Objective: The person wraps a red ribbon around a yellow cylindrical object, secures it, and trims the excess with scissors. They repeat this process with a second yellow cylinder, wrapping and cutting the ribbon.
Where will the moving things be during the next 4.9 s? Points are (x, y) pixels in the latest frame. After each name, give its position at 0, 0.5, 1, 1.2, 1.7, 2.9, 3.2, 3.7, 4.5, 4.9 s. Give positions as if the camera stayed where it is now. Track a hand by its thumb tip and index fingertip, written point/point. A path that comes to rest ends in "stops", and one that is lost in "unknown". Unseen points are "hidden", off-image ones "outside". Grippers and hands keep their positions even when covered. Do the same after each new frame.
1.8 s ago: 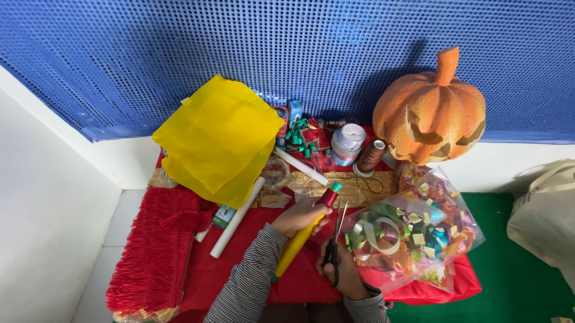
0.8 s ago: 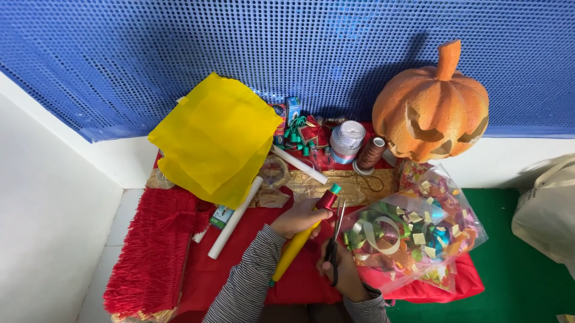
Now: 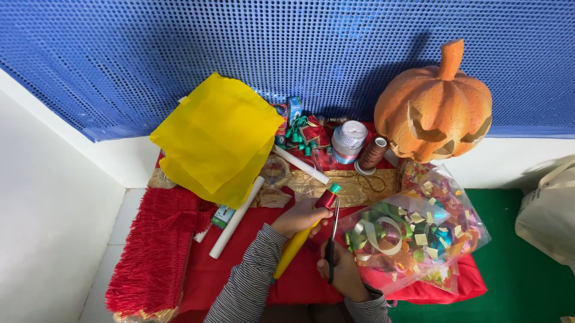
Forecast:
right hand: (318, 260)/(323, 260) (317, 260)/(324, 261) (330, 267)/(326, 263) (333, 267)/(325, 263) (327, 270)/(326, 259) (330, 269)/(325, 259) (337, 263)/(324, 254) (330, 265)/(323, 260) stops

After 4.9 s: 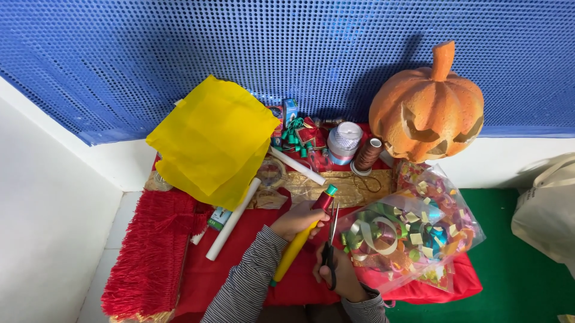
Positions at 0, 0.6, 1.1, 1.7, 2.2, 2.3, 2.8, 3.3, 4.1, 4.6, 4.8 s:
yellow cylinder with red ribbon band and green ends: (302, 235) (302, 234) (300, 231) (302, 235) (301, 233) (301, 232) (296, 224) stops
black-handled scissors: (331, 243) (331, 243) (336, 241) (333, 239) (330, 239) (330, 238) (352, 242) (380, 258) (403, 278) (428, 251) (400, 194)
left hand: (330, 217)/(323, 220) (330, 216)/(324, 220) (329, 210)/(320, 213) (336, 216)/(335, 215) (336, 212)/(316, 222) (334, 210)/(315, 221) (322, 210)/(309, 188) (322, 212)/(309, 210) (325, 215)/(315, 209) (326, 201)/(318, 205) (323, 198)/(315, 201)
right hand: (323, 268)/(320, 263) (318, 265)/(319, 262) (323, 263)/(324, 260) (317, 255)/(322, 259) (314, 254)/(320, 259) (313, 257)/(320, 259) (347, 268)/(326, 254) (367, 287)/(346, 266) (381, 304)/(383, 314) (411, 271)/(411, 240) (411, 225)/(424, 203)

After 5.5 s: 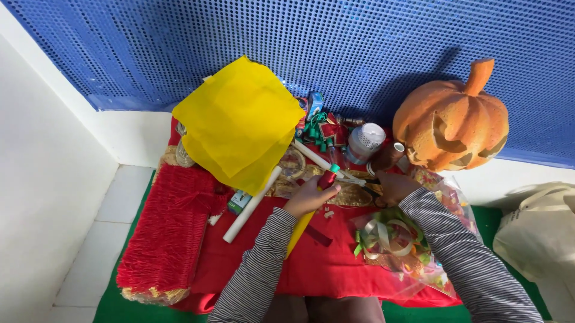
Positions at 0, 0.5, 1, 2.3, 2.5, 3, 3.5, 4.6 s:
yellow cylinder with red ribbon band and green ends: (308, 213) (309, 214) (308, 213) (306, 214) (308, 216) (310, 214) (309, 214) (329, 227)
left hand: (338, 188)/(327, 184) (341, 190)/(332, 186) (339, 186)/(331, 184) (339, 190)/(330, 183) (341, 194)/(332, 185) (340, 199)/(335, 185) (342, 204)/(333, 181) (353, 225)/(356, 203)
right hand: (376, 203)/(376, 181) (348, 197)/(340, 186) (330, 194)/(326, 186) (333, 211)/(329, 202) (334, 204)/(328, 198) (340, 190)/(334, 188) (337, 189)/(334, 195) (362, 224)/(358, 230)

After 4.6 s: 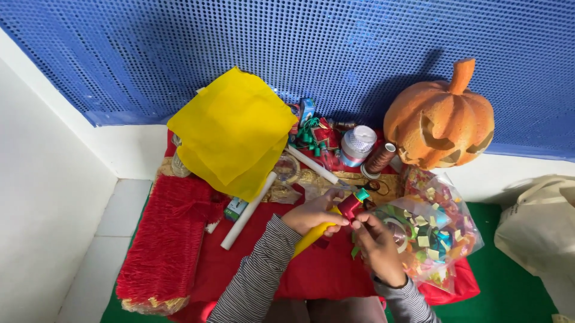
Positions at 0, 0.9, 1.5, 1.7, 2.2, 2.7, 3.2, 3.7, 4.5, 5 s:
yellow cylinder with red ribbon band and green ends: (323, 227) (332, 229) (336, 230) (336, 230) (336, 229) (336, 229) (335, 229) stops
left hand: (347, 223)/(349, 202) (352, 222)/(357, 200) (355, 221)/(365, 210) (354, 222)/(367, 213) (355, 219)/(366, 195) (357, 215)/(366, 195) (360, 214)/(367, 195) (358, 213)/(363, 192) (351, 212)/(357, 184) (357, 219)/(348, 177)
right hand: (355, 222)/(352, 228) (363, 228)/(360, 229) (369, 228)/(365, 230) (371, 228)/(368, 230) (370, 224)/(368, 227) (366, 221)/(363, 223) (364, 221)/(361, 221) (365, 219)/(363, 221) (358, 220)/(354, 223) (358, 219)/(359, 216)

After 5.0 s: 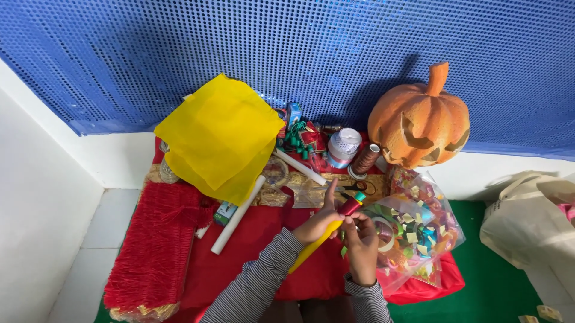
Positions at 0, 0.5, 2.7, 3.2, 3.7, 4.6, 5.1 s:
yellow cylinder with red ribbon band and green ends: (325, 233) (324, 233) (297, 202) (301, 203) (300, 202) (302, 208) (302, 208)
left hand: (347, 218)/(337, 178) (346, 216)/(330, 175) (291, 171)/(305, 182) (297, 172)/(310, 184) (301, 171)/(313, 188) (307, 177)/(316, 192) (307, 177)/(316, 192)

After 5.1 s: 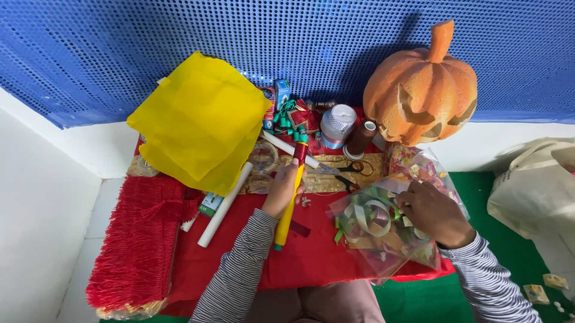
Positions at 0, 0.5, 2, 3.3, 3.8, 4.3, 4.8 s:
yellow cylinder with red ribbon band and green ends: (291, 192) (294, 192) (302, 207) stops
left hand: (294, 159)/(306, 174) (299, 162)/(309, 175) (319, 181)/(318, 186) (318, 179)/(313, 180) stops
right hand: (405, 210)/(402, 210) (386, 211)/(383, 203) (330, 188)/(330, 191) (323, 187)/(321, 190) stops

